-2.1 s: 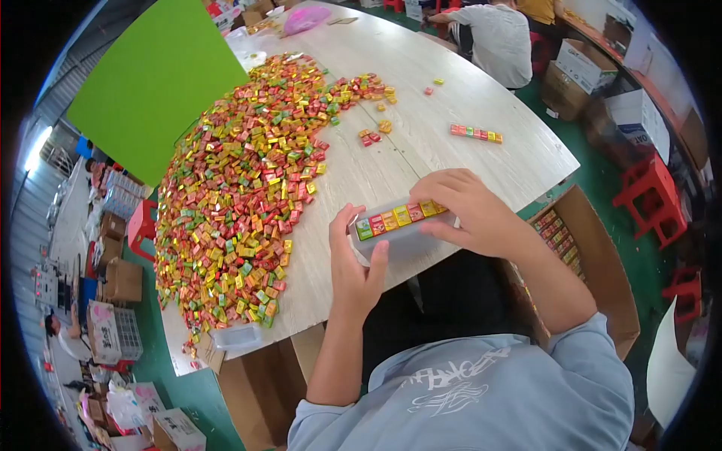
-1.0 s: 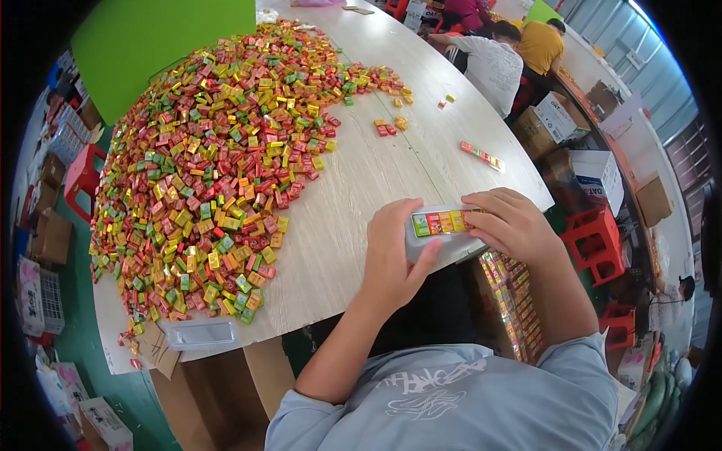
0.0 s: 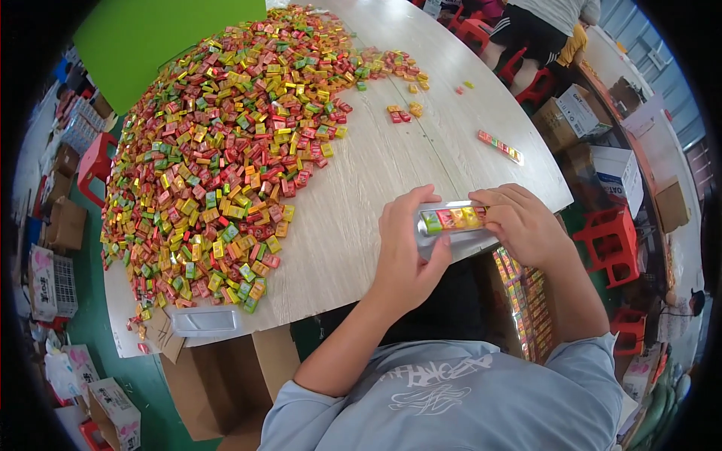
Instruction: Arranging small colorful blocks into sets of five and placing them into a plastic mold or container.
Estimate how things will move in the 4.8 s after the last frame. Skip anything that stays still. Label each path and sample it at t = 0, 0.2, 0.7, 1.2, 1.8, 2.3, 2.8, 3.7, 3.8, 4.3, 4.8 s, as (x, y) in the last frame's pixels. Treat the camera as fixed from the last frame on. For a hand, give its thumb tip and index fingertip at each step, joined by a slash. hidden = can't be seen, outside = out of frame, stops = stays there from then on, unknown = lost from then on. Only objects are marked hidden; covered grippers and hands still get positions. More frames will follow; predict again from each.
clear tray of colorful blocks: (459, 218) (462, 216) (469, 222) (523, 198) (498, 143) stops
left hand: (437, 239)/(426, 189) (439, 241)/(421, 188) (429, 245)/(419, 191) (435, 246)/(414, 196) (431, 259)/(407, 207) (434, 259)/(411, 206) (424, 263)/(401, 214) (439, 259)/(415, 208) (441, 259)/(417, 207) (442, 259)/(422, 206) (440, 264)/(417, 210)
right hand: (480, 227)/(492, 218) (485, 223)/(493, 214) (491, 235)/(504, 222) (538, 210)/(543, 200) (509, 154)/(510, 147) (338, 137)/(336, 125) (323, 145)/(322, 137) (332, 133)/(319, 119) (340, 122)/(328, 108) (350, 129)/(344, 122) (346, 145)/(337, 137)

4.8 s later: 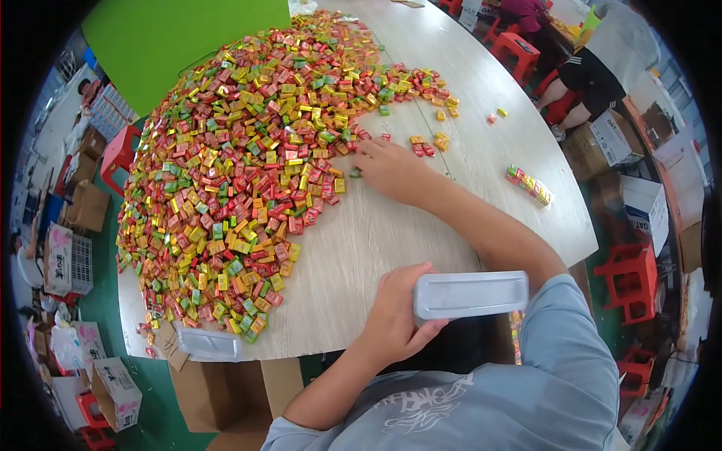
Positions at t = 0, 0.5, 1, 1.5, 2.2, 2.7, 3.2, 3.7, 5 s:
row of green, red, orange and yellow blocks: hidden (421, 163) (420, 179) (420, 200) (423, 204) (423, 218) (426, 220) stops
left hand: (442, 319)/(426, 264) (441, 318)/(426, 264) (434, 319)/(412, 257) (400, 217)/(396, 193) (402, 224)/(408, 200) (411, 228)/(412, 210) (404, 226)/(414, 212) (404, 235)/(407, 215) (413, 242)/(408, 219)
right hand: (363, 174)/(354, 165) (429, 164)/(426, 142) (415, 185)/(404, 154) (420, 196)/(406, 166) (448, 206)/(443, 202) (447, 233)/(441, 217) (446, 228)/(438, 212) (437, 230)/(426, 212) (438, 234)/(424, 215)

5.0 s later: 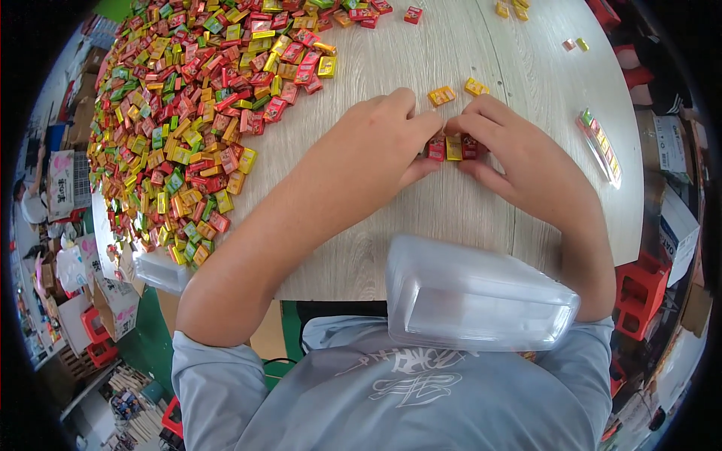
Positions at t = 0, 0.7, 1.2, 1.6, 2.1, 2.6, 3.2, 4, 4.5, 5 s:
row of green, red, orange and yellow blocks: (452, 148) (459, 97) (468, 105) (468, 107) (467, 123) (473, 118) (471, 119) (458, 119) stops
left hand: (429, 167)/(428, 133) (402, 102)/(399, 76) (431, 117)/(445, 87) (430, 123)/(445, 90) (430, 132)/(454, 92) (440, 135)/(450, 94) (434, 131)/(443, 98) (424, 130)/(437, 93) (427, 136)/(429, 98) (440, 137)/(443, 101)
right hand: (468, 165)/(454, 132) (515, 112)/(501, 93) (499, 125)/(507, 101) (486, 108)/(495, 90) (496, 142)/(494, 116) (501, 128)/(504, 107) (516, 116)/(511, 100) (483, 118)/(483, 93) (532, 108)/(535, 110) (495, 135)/(490, 101)

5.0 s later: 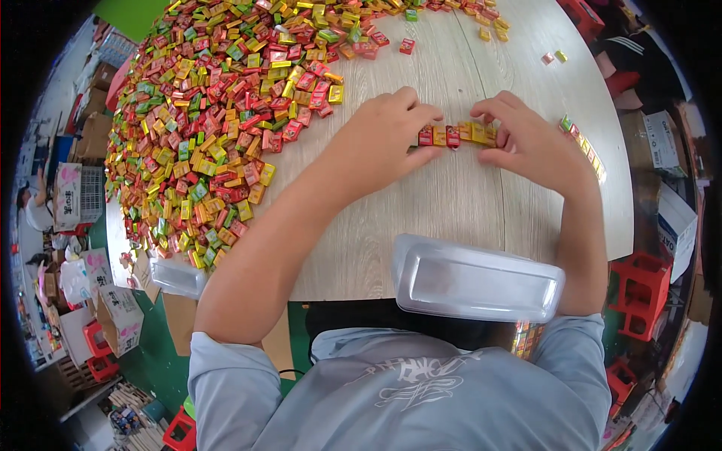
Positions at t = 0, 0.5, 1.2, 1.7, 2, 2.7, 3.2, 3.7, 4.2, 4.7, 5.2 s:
row of green, red, orange and yellow blocks: (455, 135) (449, 136) (531, 242) (493, 257) (489, 254) (486, 255) (553, 200) (578, 140) (572, 134) (575, 150) (582, 157)
left hand: (435, 153)/(437, 121) (432, 149)/(433, 127) (479, 243)/(510, 206) (432, 283)/(457, 241) (437, 278)/(458, 235) (442, 254)/(449, 195) (439, 257)/(413, 169) (387, 272)/(361, 187) (382, 263)/(360, 183) (381, 259)/(354, 179) (359, 167)/(344, 122)
right hand: (483, 148)/(477, 118) (461, 147)/(457, 123) (530, 261)/(557, 225) (509, 298)/(538, 262) (499, 300)/(530, 268) (495, 280)/(503, 248) (571, 226)/(577, 208) (578, 158)/(585, 143) (568, 151)/(577, 141) (571, 167)/(584, 159) (527, 117)/(538, 108)

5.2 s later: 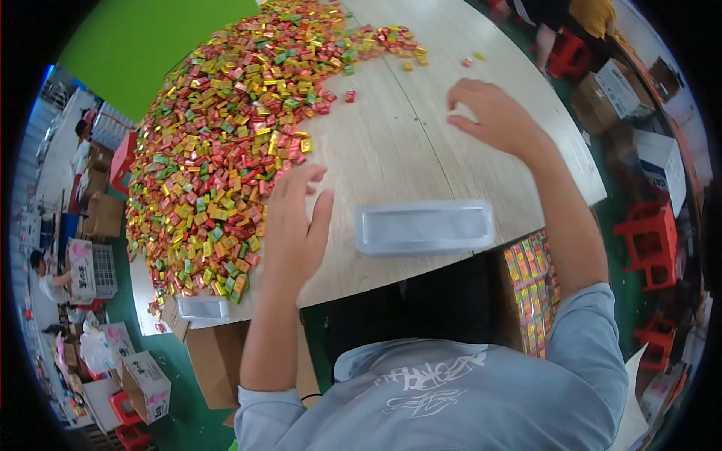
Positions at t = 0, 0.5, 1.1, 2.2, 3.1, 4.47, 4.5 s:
left hand: (328, 192)/(313, 164) (347, 138)/(331, 115) (346, 143)/(330, 130) (327, 129)/(324, 115) (343, 129)/(336, 116) (319, 138)/(313, 122) (319, 136)/(313, 124)
right hand: (453, 119)/(458, 107) (348, 101)/(347, 95) (326, 100)/(325, 96) (349, 110)/(346, 109) (358, 104)/(353, 102) (363, 102)/(363, 92) (361, 104)/(360, 93)

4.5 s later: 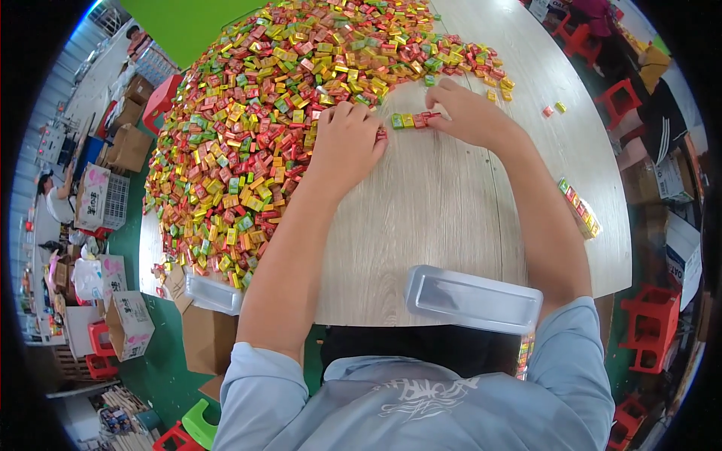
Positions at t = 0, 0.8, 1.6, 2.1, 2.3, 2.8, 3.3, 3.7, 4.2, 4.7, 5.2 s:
row of green, yellow, pink and red blocks: (414, 121) (422, 119) (422, 120) (420, 120) (422, 120) (425, 122) (435, 151) (444, 167) (491, 244) (478, 287) (470, 282)
left hand: (381, 142)/(377, 126) (394, 131)/(387, 117) (396, 134)/(395, 116) (396, 135)/(393, 118) (394, 133)/(391, 118) (395, 131)/(395, 121) (416, 159)/(419, 141) (433, 178)/(431, 158) (464, 257)/(474, 220) (434, 312)/(446, 277) (433, 296)/(441, 259)
right hand: (434, 121)/(435, 109) (448, 92)/(443, 83) (449, 128)/(446, 115) (466, 119)/(464, 99) (451, 127)/(444, 106) (452, 135)/(437, 113) (449, 164)/(447, 144) (455, 178)/(456, 161) (502, 262)/(517, 232) (497, 324)/(516, 294) (498, 323)/(512, 297)

